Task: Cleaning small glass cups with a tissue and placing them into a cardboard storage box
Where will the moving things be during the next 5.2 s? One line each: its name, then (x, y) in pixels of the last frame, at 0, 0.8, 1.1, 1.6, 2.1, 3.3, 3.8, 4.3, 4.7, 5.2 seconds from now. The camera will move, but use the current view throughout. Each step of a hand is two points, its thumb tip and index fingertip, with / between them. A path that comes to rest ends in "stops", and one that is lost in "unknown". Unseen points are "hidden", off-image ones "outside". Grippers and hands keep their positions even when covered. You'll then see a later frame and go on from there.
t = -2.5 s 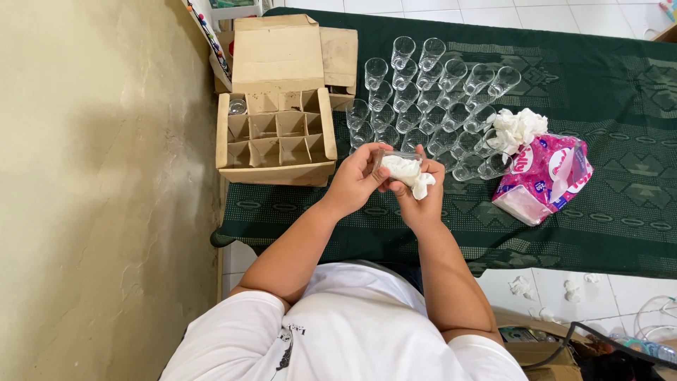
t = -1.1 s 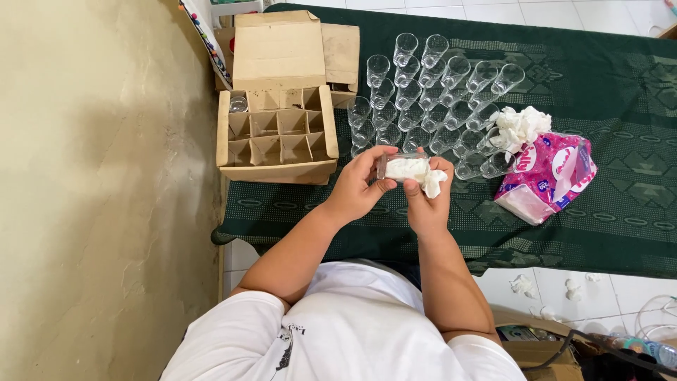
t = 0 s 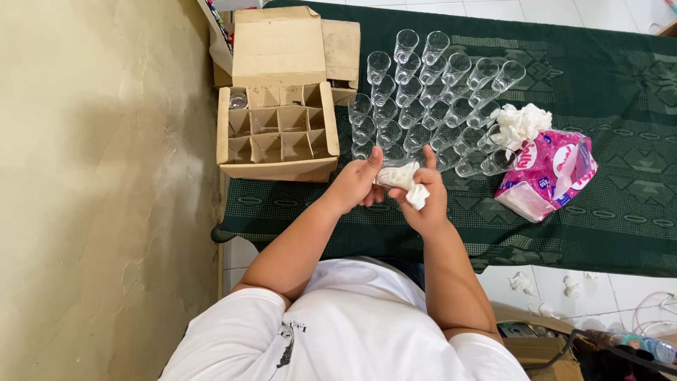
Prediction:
small clear glass cup: (396, 175) (404, 169) (398, 174) (390, 184) (408, 172) (407, 171) (407, 176) (395, 188) (396, 197) (400, 174)
crumpled white tissue: (408, 184) (420, 176) (410, 183) (399, 195) (423, 178) (423, 179) (419, 184) (408, 198) (428, 192) (464, 171)
left hand: (379, 147)/(385, 193) (399, 178)/(395, 150) (385, 161)/(389, 163) (382, 153)/(380, 195) (402, 186)/(403, 152) (402, 176)/(404, 145) (395, 167)/(399, 160) (386, 156)/(379, 206) (407, 182)/(415, 180) (407, 199)/(406, 152)
right hand: (391, 191)/(418, 184) (406, 185)/(430, 172) (390, 193)/(419, 183) (379, 205)/(407, 195) (411, 184)/(435, 174) (400, 186)/(430, 175) (395, 197)/(428, 181) (386, 210)/(418, 199) (391, 215)/(434, 188) (478, 174)/(468, 191)

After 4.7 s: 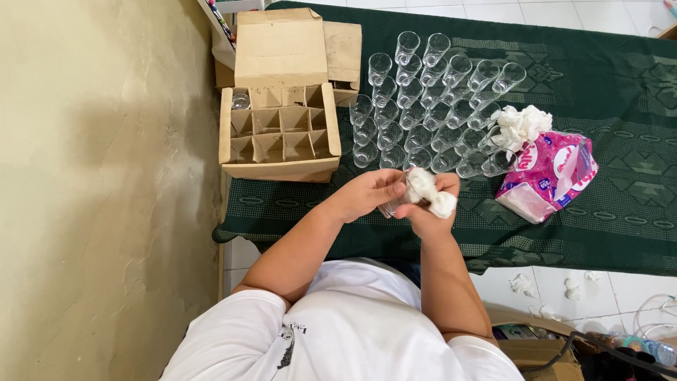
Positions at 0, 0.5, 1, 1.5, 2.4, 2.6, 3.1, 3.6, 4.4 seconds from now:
small clear glass cup: (397, 197) (401, 174) (407, 173) (415, 187) (418, 188) (410, 182) (397, 190) (406, 185) (418, 156)
crumpled white tissue: (428, 192) (464, 171) (420, 159) (414, 155) (437, 167) (435, 173) (414, 191) (423, 189) (441, 167)
left hand: (407, 182)/(415, 180) (407, 198)/(406, 152) (416, 194)/(408, 150) (421, 207)/(425, 169) (422, 210)/(425, 170) (418, 206)/(416, 160) (413, 191)/(419, 170) (420, 186)/(432, 170) (432, 181)/(434, 137)
right hand: (391, 214)/(434, 188) (477, 174)/(468, 190) (435, 184)/(421, 162) (441, 165)/(418, 153) (456, 172)/(445, 173) (446, 184)/(443, 181) (390, 197)/(388, 183) (405, 197)/(407, 174) (428, 168)/(430, 168)

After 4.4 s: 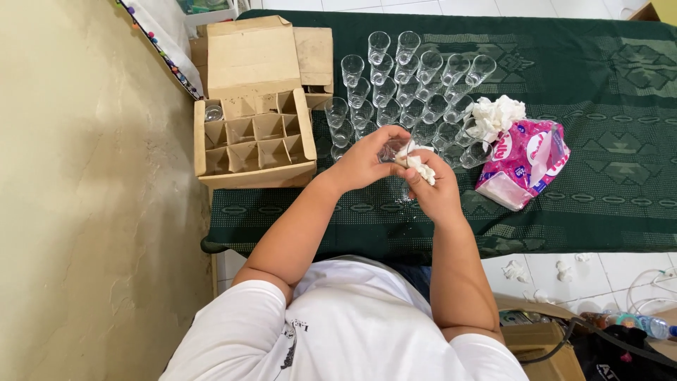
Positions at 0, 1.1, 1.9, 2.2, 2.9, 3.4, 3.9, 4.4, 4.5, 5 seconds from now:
small clear glass cup: (394, 153) (398, 154) (413, 141) (417, 138) (416, 147) (414, 149) (409, 148) (409, 151) (409, 149) (404, 154)
crumpled white tissue: (417, 163) (415, 147) (429, 148) (449, 138) (429, 144) (433, 150) (426, 150) (424, 150) (428, 149) (420, 155)
left hand: (410, 177)/(408, 133) (410, 126)/(413, 129) (428, 150)/(430, 123) (425, 147)/(428, 116) (431, 159)/(431, 128) (428, 165)/(428, 131) (422, 163)/(420, 131) (421, 164)/(421, 131) (422, 163)/(420, 129) (423, 169)/(417, 139)
right hand: (404, 165)/(407, 164) (391, 162)/(394, 145) (406, 153)/(421, 150) (415, 152)/(441, 139) (419, 162)/(422, 150) (418, 166)/(431, 157) (412, 161)/(423, 153) (411, 162)/(422, 159) (413, 158)/(428, 156) (408, 170)/(415, 166)

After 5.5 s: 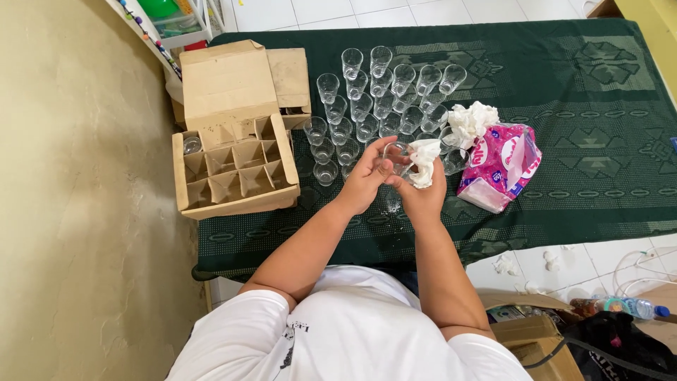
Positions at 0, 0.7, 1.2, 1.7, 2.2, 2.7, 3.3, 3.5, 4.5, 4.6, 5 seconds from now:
small clear glass cup: (398, 160) (404, 167) (455, 178) (450, 190) (450, 189) (450, 186) stops
crumpled white tissue: (423, 161) (427, 166) (472, 187) (460, 188) (465, 187) (439, 185) (422, 183) (418, 177) (373, 159) stops
left hand: (388, 159)/(392, 138) (396, 163)/(398, 138) (400, 173)/(403, 154) (400, 178)/(402, 162) (400, 182)/(402, 167) (406, 181)/(410, 177) (392, 178)/(393, 174) (370, 175)/(374, 169) (277, 155)/(272, 146) (286, 154)/(283, 144) (300, 156)/(296, 147)
right hand: (382, 179)/(412, 155) (399, 180)/(411, 166) (447, 178)/(465, 180) (437, 182)/(450, 193) (438, 182)/(464, 183) (429, 181)/(433, 181) (411, 182)/(412, 185) (404, 174)/(407, 181) (356, 176)/(381, 142) (356, 172)/(381, 140) (352, 178)/(371, 147)

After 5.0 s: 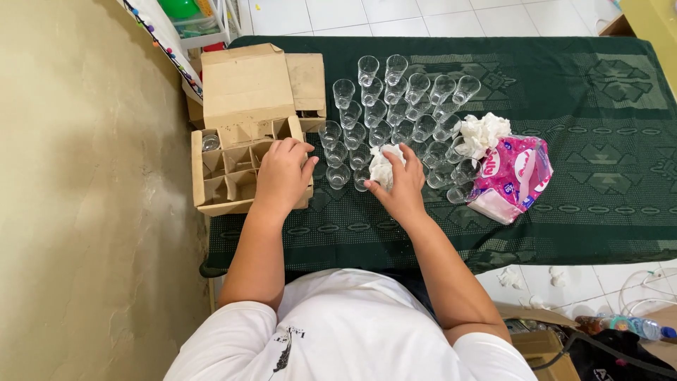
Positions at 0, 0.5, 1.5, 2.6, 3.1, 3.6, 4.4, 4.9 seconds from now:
small clear glass cup: (209, 141) (209, 141) (209, 141) (209, 141) (212, 141) (207, 137) (213, 126) (215, 125)
left hand: (315, 159)/(311, 151) (315, 161)/(313, 154) (320, 165)/(320, 160) (200, 156)/(194, 149) (203, 153)/(206, 146) (199, 152)/(202, 139) (199, 144)/(196, 131) (202, 147)/(196, 128)
right hand: (364, 184)/(384, 154) (357, 188)/(371, 161) (352, 190)/(356, 171) (219, 152)/(213, 145) (213, 141)/(216, 139) (217, 137)/(224, 139) (206, 132)/(205, 107) (213, 131)/(209, 106)

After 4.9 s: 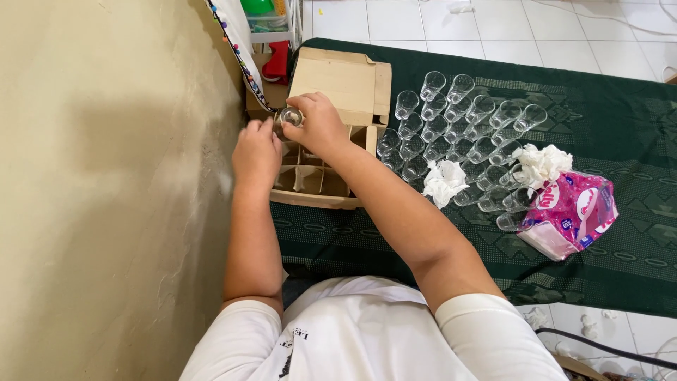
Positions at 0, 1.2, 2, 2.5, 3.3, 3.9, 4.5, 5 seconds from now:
small clear glass cup: (289, 120) (401, 157) (430, 194) (423, 186) (432, 192) (438, 191) (438, 180) (443, 175)
left hand: (273, 138)/(271, 120) (410, 177)/(387, 129) (453, 218)/(435, 178) (438, 204)/(423, 172) (437, 193)/(433, 171) (436, 188)/(438, 173) (448, 189)/(445, 168) (445, 184)/(428, 170)
right hand: (285, 125)/(287, 101) (416, 164)/(416, 144) (445, 205)/(445, 192) (473, 185)/(474, 177) (460, 189)/(465, 180) (465, 186)/(444, 177) (449, 195)/(467, 173) (449, 198)/(463, 177)

